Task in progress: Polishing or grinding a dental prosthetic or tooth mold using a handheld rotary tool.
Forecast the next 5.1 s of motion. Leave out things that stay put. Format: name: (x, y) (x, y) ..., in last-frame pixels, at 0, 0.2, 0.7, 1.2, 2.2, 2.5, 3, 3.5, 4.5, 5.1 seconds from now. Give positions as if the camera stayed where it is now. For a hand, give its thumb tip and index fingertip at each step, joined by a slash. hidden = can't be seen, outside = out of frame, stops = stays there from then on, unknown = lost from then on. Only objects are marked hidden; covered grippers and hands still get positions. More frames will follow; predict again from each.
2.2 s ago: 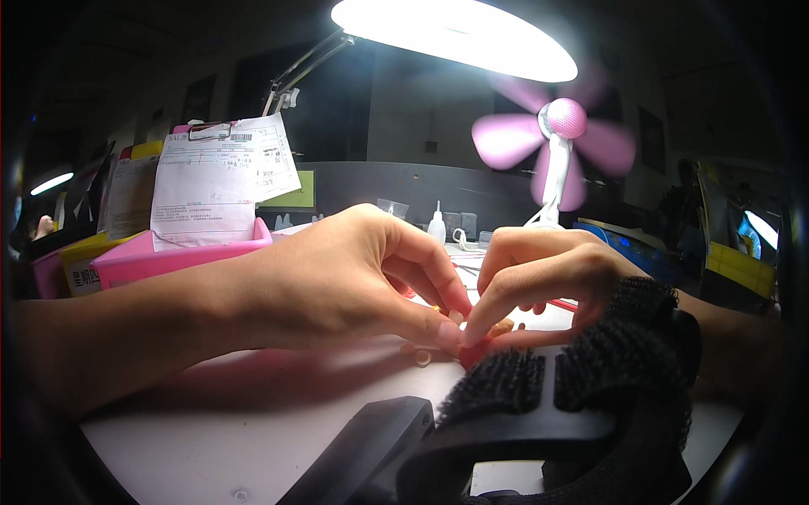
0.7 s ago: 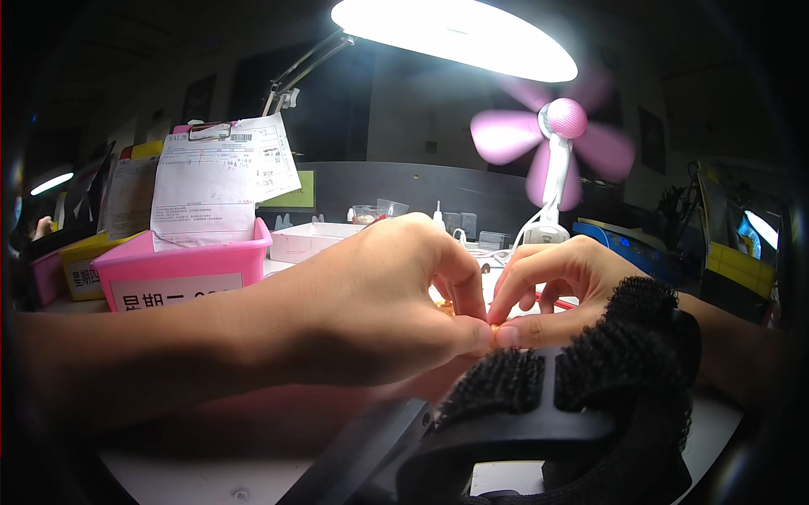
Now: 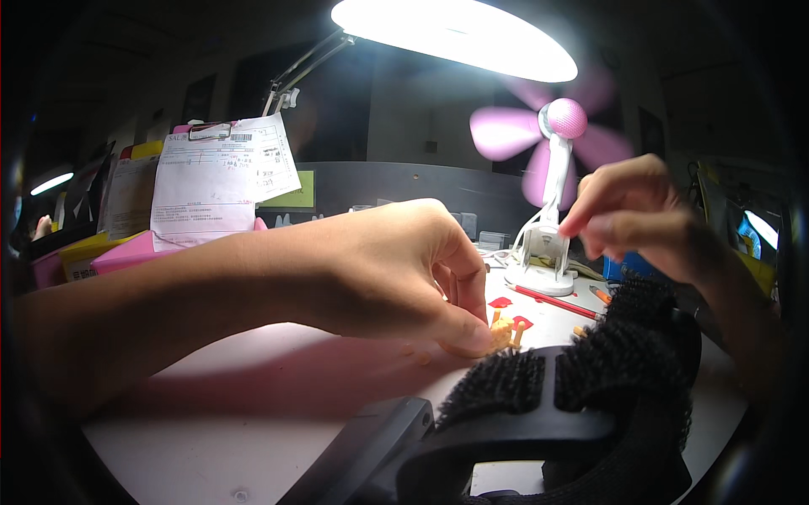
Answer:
yellow dental arch model: (496, 333) (500, 332) (499, 332) (497, 333) (508, 249) (507, 247) (505, 246) (509, 259) (481, 329) (480, 329)
red articulating paper piece: (522, 323) (522, 323) (522, 323) (522, 323) (522, 323) (522, 323) (522, 323) (522, 323) (509, 257) (513, 280)
small white tooth crown: hidden hidden hidden hidden hidden hidden (506, 224) (492, 246) (486, 330) hidden
left hand: (481, 337)/(460, 331) (477, 343)/(464, 333) (478, 341)/(463, 333) (478, 347)/(462, 336) (536, 233)/(500, 238) (532, 242)/(494, 244) (524, 248)/(490, 247) (510, 285)/(483, 265) (523, 258)/(500, 292) (486, 329)/(467, 321)
right hand: (591, 234)/(571, 226) (651, 102)/(635, 99) (568, 105)/(556, 106) (571, 297)/(548, 289) (527, 250)/(517, 253) (527, 253)/(515, 255) (521, 259)/(514, 257) (529, 269)/(515, 253) (526, 258)/(513, 286) (525, 271)/(527, 295)

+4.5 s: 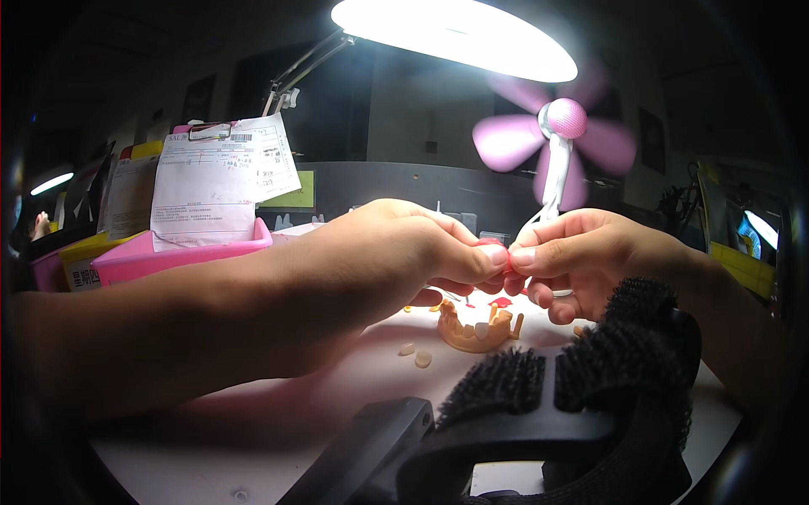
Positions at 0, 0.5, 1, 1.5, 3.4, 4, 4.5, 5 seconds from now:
red articulating paper piece: (503, 256) (509, 280) (490, 297) (488, 306) hidden (494, 307) (497, 306) (501, 305)
left hand: (518, 257)/(495, 292) (482, 330)/(463, 322) (470, 331)/(449, 319) (471, 340)/(446, 328) (507, 337)/(467, 337) (511, 344)/(462, 342) (503, 346)/(472, 344) (487, 340)/(459, 336)
right hand: (521, 257)/(508, 285) (520, 270)/(523, 294) (501, 299)/(504, 309) (498, 304)/(500, 316) (515, 318)/(513, 318) (507, 317)/(513, 320) (510, 325)/(517, 327) (511, 323)/(514, 323)

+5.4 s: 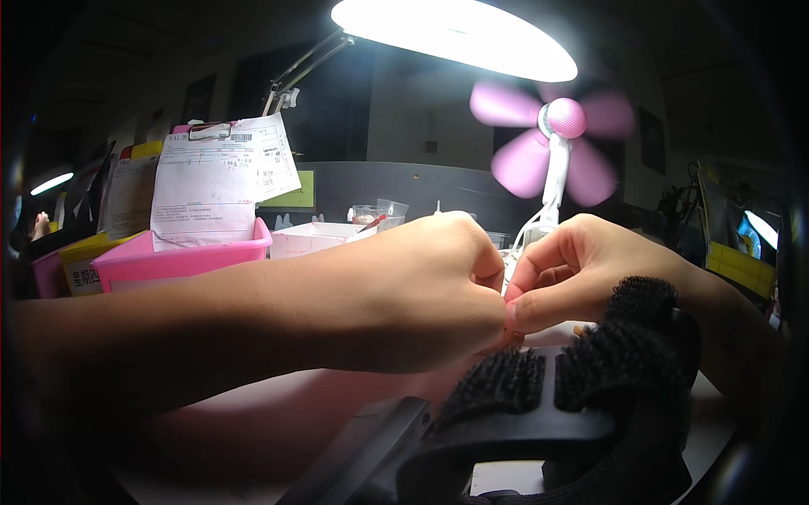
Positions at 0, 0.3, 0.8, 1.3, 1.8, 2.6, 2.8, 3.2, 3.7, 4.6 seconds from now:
left hand: (527, 353)/(475, 337) (538, 364)/(491, 342) (523, 353)/(485, 337) (511, 347)/(479, 330) (501, 348)/(471, 333) (502, 349)/(470, 335) (501, 351)/(469, 342) (532, 359)/(485, 341) (484, 339)/(463, 325) (483, 338)/(460, 328)

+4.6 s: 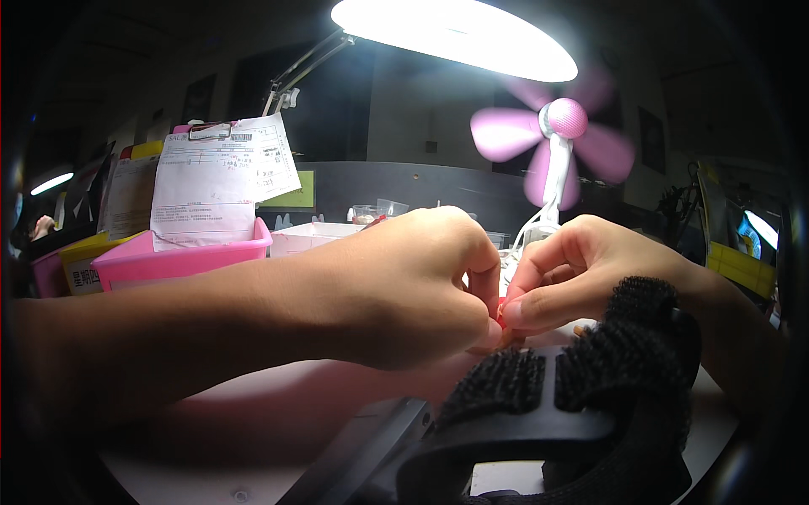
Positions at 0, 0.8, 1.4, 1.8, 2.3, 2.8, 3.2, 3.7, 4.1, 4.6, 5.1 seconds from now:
yellow dental arch model: hidden hidden hidden hidden (498, 332) (477, 336) (481, 334) stops
red articulating paper piece: (502, 312) (501, 312) (494, 316) (489, 318) (482, 322) stops
small white tooth crown: hidden hidden hidden hidden hidden hidden hidden (525, 228) (533, 227) (531, 212) (531, 201)
black handheld rotary tool: hidden hidden hidden hidden hidden hidden hidden hidden (719, 333) (664, 181) (599, 184)
left hand: (482, 339)/(458, 329) (479, 329)/(463, 315) (487, 339)/(472, 323) (487, 333)/(470, 319) (479, 341)/(464, 329) (487, 313)/(454, 317) (502, 246)/(492, 262) (511, 214)/(520, 244) (510, 219)/(523, 237) (518, 199)/(524, 214) (516, 176)/(534, 195)
right hand: (512, 320)/(516, 322) (509, 329)/(512, 331) (510, 328)/(512, 328) (514, 323)/(512, 326) (513, 331)/(517, 320) (511, 340)/(514, 328) (512, 338)/(516, 325) (539, 255)/(547, 270) (694, 295)/(705, 295) (673, 157)/(663, 184) (606, 149)/(563, 174)

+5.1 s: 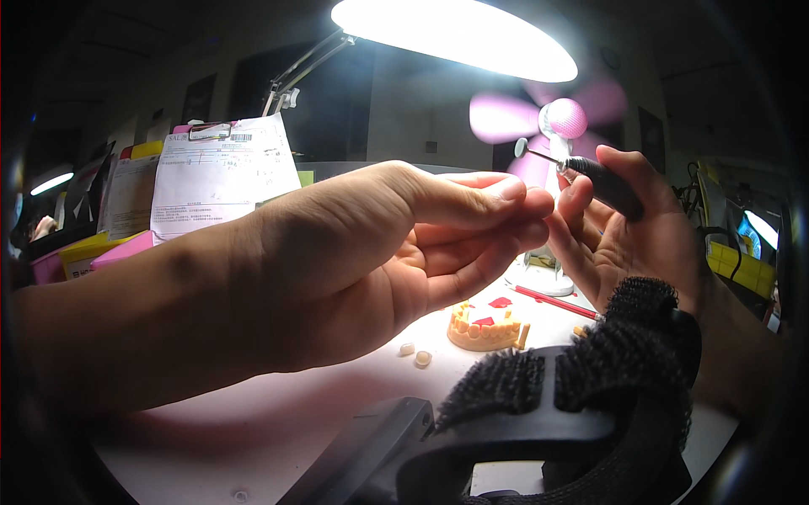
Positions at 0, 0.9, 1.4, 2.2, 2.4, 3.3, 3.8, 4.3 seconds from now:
small white tooth crown: (531, 201) (530, 180) stops
black handheld rotary tool: (599, 183) (601, 199) stops
left hand: (515, 175)/(534, 194) (520, 182)/(541, 190) (522, 182)/(539, 190) (529, 184)/(541, 194) stops
right hand: (605, 148)/(562, 173) (598, 164)/(572, 183) (599, 161)/(572, 179) (598, 167)/(575, 187) (599, 165)/(578, 185) unknown

